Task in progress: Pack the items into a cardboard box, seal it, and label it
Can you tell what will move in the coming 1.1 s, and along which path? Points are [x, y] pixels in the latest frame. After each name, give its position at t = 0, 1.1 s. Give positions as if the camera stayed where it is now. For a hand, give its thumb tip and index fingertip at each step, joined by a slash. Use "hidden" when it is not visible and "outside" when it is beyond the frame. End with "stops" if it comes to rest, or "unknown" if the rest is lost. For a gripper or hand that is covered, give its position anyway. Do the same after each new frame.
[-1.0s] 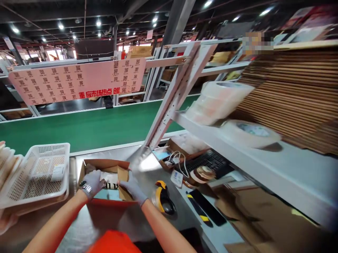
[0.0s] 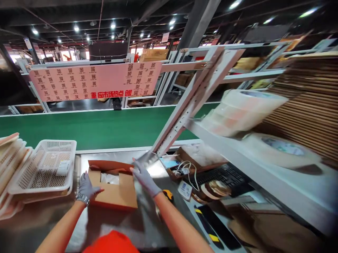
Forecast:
left hand: [100, 188]/[90, 172] [111, 210]/[109, 186]

